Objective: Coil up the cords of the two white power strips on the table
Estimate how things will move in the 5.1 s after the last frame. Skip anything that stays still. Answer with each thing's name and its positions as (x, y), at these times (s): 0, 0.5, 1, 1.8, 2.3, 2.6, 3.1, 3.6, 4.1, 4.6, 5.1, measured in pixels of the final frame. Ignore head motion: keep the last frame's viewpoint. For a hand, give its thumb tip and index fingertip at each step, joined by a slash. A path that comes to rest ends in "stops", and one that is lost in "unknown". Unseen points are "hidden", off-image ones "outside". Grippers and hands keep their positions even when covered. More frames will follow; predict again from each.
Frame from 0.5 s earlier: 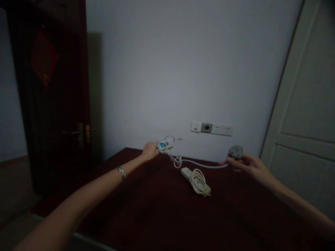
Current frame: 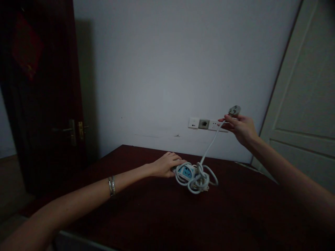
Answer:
white power strip with blue sockets and cord: (188, 174) (185, 152) (177, 153) (180, 171) (178, 167) (178, 167) (175, 172) (174, 176) (173, 180) stops
left hand: (178, 175)/(188, 164) (185, 163)/(182, 150) (176, 162)/(171, 154) (182, 172)/(182, 169) (180, 171)/(176, 159) (179, 170)/(179, 160) (170, 162)/(173, 166) (171, 172)/(171, 165) (171, 176)/(173, 172) (167, 178)/(169, 176) (170, 178)/(173, 177)
right hand: (224, 116)/(224, 117) (208, 155)/(209, 156) (182, 166)/(181, 165) (184, 168)/(185, 167) (181, 173)/(178, 169) (182, 173)/(177, 166) (178, 177)/(174, 174) (178, 179)/(173, 178) (178, 181)/(173, 180) stops

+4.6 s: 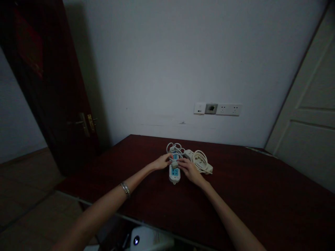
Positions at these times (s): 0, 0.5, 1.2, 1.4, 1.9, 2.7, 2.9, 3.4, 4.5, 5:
left hand: (172, 162)/(173, 161) (174, 162)/(177, 161) (176, 159)/(177, 158) (175, 158)/(176, 158) (176, 155)/(175, 157) (175, 154)/(174, 157) (175, 155)/(174, 157) (176, 156)/(175, 157) (175, 161)/(172, 156) (176, 160)/(174, 156)
right hand: (179, 166)/(174, 165) (180, 166)/(176, 165) (179, 167)/(176, 164) (179, 163)/(175, 165) (178, 162)/(179, 154) (176, 162)/(173, 158) (176, 161)/(174, 158) (179, 161)/(179, 156) (177, 162)/(180, 157) (178, 160)/(181, 157)

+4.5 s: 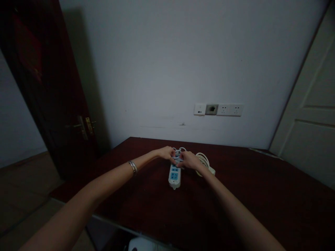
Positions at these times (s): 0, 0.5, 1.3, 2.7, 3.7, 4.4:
white power strip with blue sockets and cord: (176, 169) (176, 169) (177, 169) (178, 169) (177, 169) (179, 163)
left hand: (175, 164)/(172, 160) (176, 163)/(174, 160) (176, 162)/(175, 159) (178, 166)/(176, 163) (182, 166)/(177, 164) (180, 175)/(178, 171)

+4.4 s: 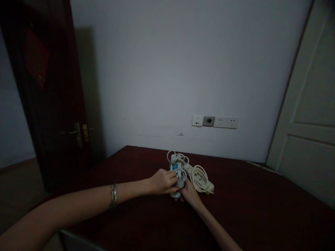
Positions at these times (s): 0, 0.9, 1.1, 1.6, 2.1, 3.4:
white power strip with blue sockets and cord: (176, 176) (179, 173) (179, 173) (170, 161) (170, 161) (174, 160)
left hand: (178, 189)/(176, 185) (180, 169)/(180, 174) (178, 169)/(178, 173) (170, 157)/(169, 161) (170, 158)/(168, 161) (166, 158)/(168, 157)
right hand: (176, 185)/(176, 178) (177, 178)/(179, 178) (177, 177)/(179, 177) (179, 177)/(178, 180) (176, 179)/(176, 183) (202, 179)/(201, 177)

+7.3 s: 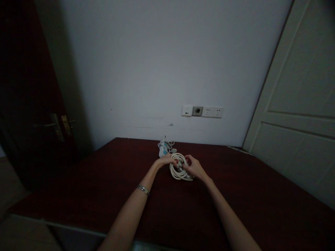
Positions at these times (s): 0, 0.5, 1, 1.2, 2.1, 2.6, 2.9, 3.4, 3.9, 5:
left hand: (177, 166)/(178, 163) (177, 165)/(180, 162) (179, 163)/(181, 159) (178, 162)/(180, 158) (178, 162)/(181, 160) (176, 162)/(178, 160) (179, 166)/(180, 160) (179, 160)/(179, 158) (179, 155)/(179, 153) (162, 141)/(161, 140)
right hand: (183, 165)/(183, 160) (183, 165)/(188, 170) (186, 160)/(187, 162) (187, 158)/(188, 162) (187, 156)/(187, 161) (185, 158)/(185, 162) (185, 158)/(185, 163) (188, 157)/(188, 162) (190, 158)/(189, 161) (204, 152)/(192, 155)

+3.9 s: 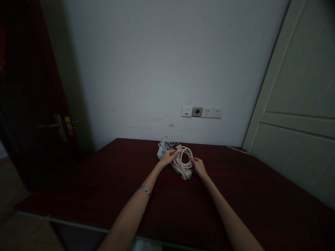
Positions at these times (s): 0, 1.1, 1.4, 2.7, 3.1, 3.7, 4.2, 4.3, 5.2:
left hand: (179, 155)/(180, 153) (163, 142)/(162, 140) (158, 133)/(157, 131) outside unknown
right hand: (190, 157)/(189, 161) (203, 152)/(192, 155) (202, 153)/(193, 156) (204, 168)/(203, 160) (203, 167)/(202, 160) (203, 167)/(200, 160) (207, 159)/(202, 161) (209, 160)/(206, 161) (204, 154)/(202, 152)

